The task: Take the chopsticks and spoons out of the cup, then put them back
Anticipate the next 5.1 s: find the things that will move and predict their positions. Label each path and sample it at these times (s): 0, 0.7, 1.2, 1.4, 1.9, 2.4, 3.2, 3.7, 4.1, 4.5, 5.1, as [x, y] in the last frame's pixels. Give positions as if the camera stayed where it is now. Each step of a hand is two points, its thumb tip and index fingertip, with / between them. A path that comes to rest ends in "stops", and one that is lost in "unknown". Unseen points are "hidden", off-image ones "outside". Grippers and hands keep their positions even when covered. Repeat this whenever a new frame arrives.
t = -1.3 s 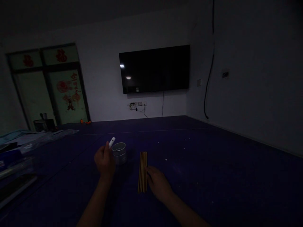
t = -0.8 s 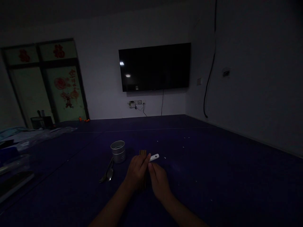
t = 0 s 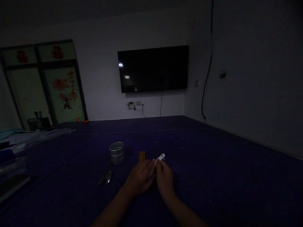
white ceramic spoon: [159, 160] [156, 159] [155, 165] [154, 165] [151, 167] [151, 169] [149, 170] [149, 170] stops
bunch of wooden chopsticks: [142, 161] [142, 161] [142, 161] [142, 161] [142, 161] [140, 170] [139, 170] stops
left hand: [153, 175]/[156, 160] [152, 174]/[153, 159] [146, 165]/[141, 159] [145, 168]/[139, 162] [145, 170]/[140, 169] [144, 170]/[139, 171] [142, 169]/[138, 171] [142, 169]/[138, 171] [142, 166]/[137, 170] [138, 159]/[137, 156] [104, 158]/[102, 157]
right hand: [157, 160]/[154, 169] [149, 163]/[148, 160] [151, 166]/[150, 161] [150, 167]/[149, 163] [149, 168]/[147, 164] [149, 168]/[147, 166] [149, 176]/[146, 170] [148, 178]/[146, 172] [147, 177]/[145, 173] [146, 176]/[143, 172] [147, 176]/[142, 168]

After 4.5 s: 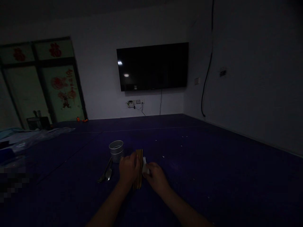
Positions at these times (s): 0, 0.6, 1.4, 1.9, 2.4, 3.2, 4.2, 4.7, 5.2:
thin-handled round metal spoon: [104, 172] [106, 167] [109, 160] [109, 160] [123, 159] [155, 157] [159, 152] [159, 152] [152, 167]
left hand: [137, 156]/[137, 154] [104, 156]/[102, 155] [108, 162]/[106, 166] [106, 164]/[107, 165] [101, 157]/[103, 156] [148, 165]/[152, 159] [148, 166]/[152, 165] [139, 159]/[138, 158] [140, 165]/[136, 163]
right hand: [146, 173]/[143, 169] [146, 174]/[141, 166] [145, 173]/[141, 165] [145, 173]/[141, 165] [145, 172]/[141, 165] [152, 158]/[147, 163] [155, 154]/[152, 160] [155, 155]/[153, 163] [154, 165]/[150, 171]

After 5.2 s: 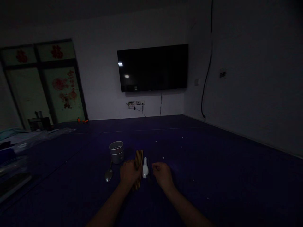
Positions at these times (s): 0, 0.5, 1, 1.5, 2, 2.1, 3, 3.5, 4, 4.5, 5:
left hand: [140, 166]/[136, 164] [141, 167]/[136, 166] [141, 167]/[136, 167] [141, 166]/[136, 167] [141, 167]/[136, 166] [141, 167]/[136, 166] [141, 167]/[136, 165] [141, 167]/[136, 166] [141, 166]/[136, 166] [141, 165]/[139, 165] [151, 174]/[152, 164]
right hand: [153, 166]/[150, 172] [151, 172]/[149, 173] [153, 174]/[150, 175] [157, 174]/[153, 175] [155, 172]/[152, 176] [155, 171]/[151, 174] [155, 173]/[151, 174] [155, 173]/[152, 173] [156, 171]/[154, 173] stops

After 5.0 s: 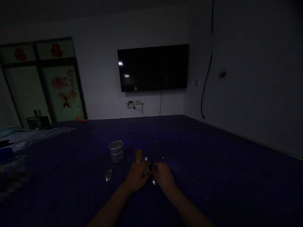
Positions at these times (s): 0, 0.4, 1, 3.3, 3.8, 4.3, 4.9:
thin-handled round metal spoon: [153, 172] [152, 171] [151, 169] [147, 169] stops
bunch of wooden chopsticks: [138, 159] [138, 159] [139, 161] [137, 166] stops
left hand: [151, 173]/[152, 164] [149, 173]/[151, 164] [144, 165]/[145, 161] [140, 168]/[144, 163] [139, 167]/[143, 162] [144, 165]/[143, 164] [144, 165]/[143, 163]
right hand: [155, 169]/[153, 169] [152, 177]/[153, 178] [151, 178]/[151, 177] [147, 177]/[147, 174] [147, 177]/[148, 176] [147, 177]/[146, 171] [148, 176]/[145, 173]

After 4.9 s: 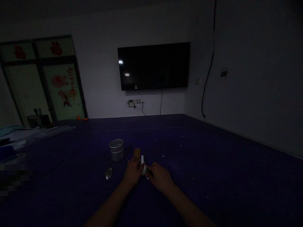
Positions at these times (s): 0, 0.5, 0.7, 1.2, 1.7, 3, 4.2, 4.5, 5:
bunch of wooden chopsticks: [136, 165] [136, 165] [136, 165] [136, 165] [136, 165] [136, 165] [135, 165] [135, 166] [136, 154]
left hand: [143, 163]/[143, 161] [143, 163]/[142, 161] [144, 163]/[143, 161] [143, 163]/[143, 161] [143, 163]/[143, 162] [144, 163]/[143, 163] [143, 163]/[142, 161] [143, 163]/[142, 161] [124, 163]/[125, 165]
right hand: [147, 175]/[145, 171] [147, 176]/[145, 171] [147, 175]/[146, 172] [148, 175]/[148, 172] [149, 178]/[146, 168] [149, 175]/[146, 168] [150, 175]/[146, 166] [149, 174]/[147, 165] [148, 171]/[147, 163]

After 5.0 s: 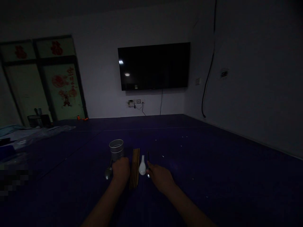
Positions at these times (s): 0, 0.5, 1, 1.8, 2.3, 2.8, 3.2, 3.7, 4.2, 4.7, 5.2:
oval metal tablespoon: [109, 170] hidden hidden [150, 157] [150, 159] [149, 159] [151, 150] [150, 149] [156, 158] [156, 164] [156, 166]
left hand: [124, 163]/[125, 165] [110, 165]/[112, 166] [106, 158]/[107, 157] [142, 161]/[145, 158] [145, 163]/[146, 163] [146, 164]/[146, 162] [148, 165]/[148, 167] [147, 161]/[147, 168] [142, 161]/[142, 164] [137, 162]/[138, 163] [137, 163]/[135, 162]
right hand: [148, 171]/[147, 163] [148, 172]/[147, 164] [148, 172]/[147, 164] [147, 161]/[144, 160] [148, 160]/[144, 158] [151, 160]/[145, 161] [149, 159]/[147, 160] [147, 160]/[144, 160] [157, 162]/[152, 164] [157, 166]/[155, 171] [157, 166]/[154, 171]

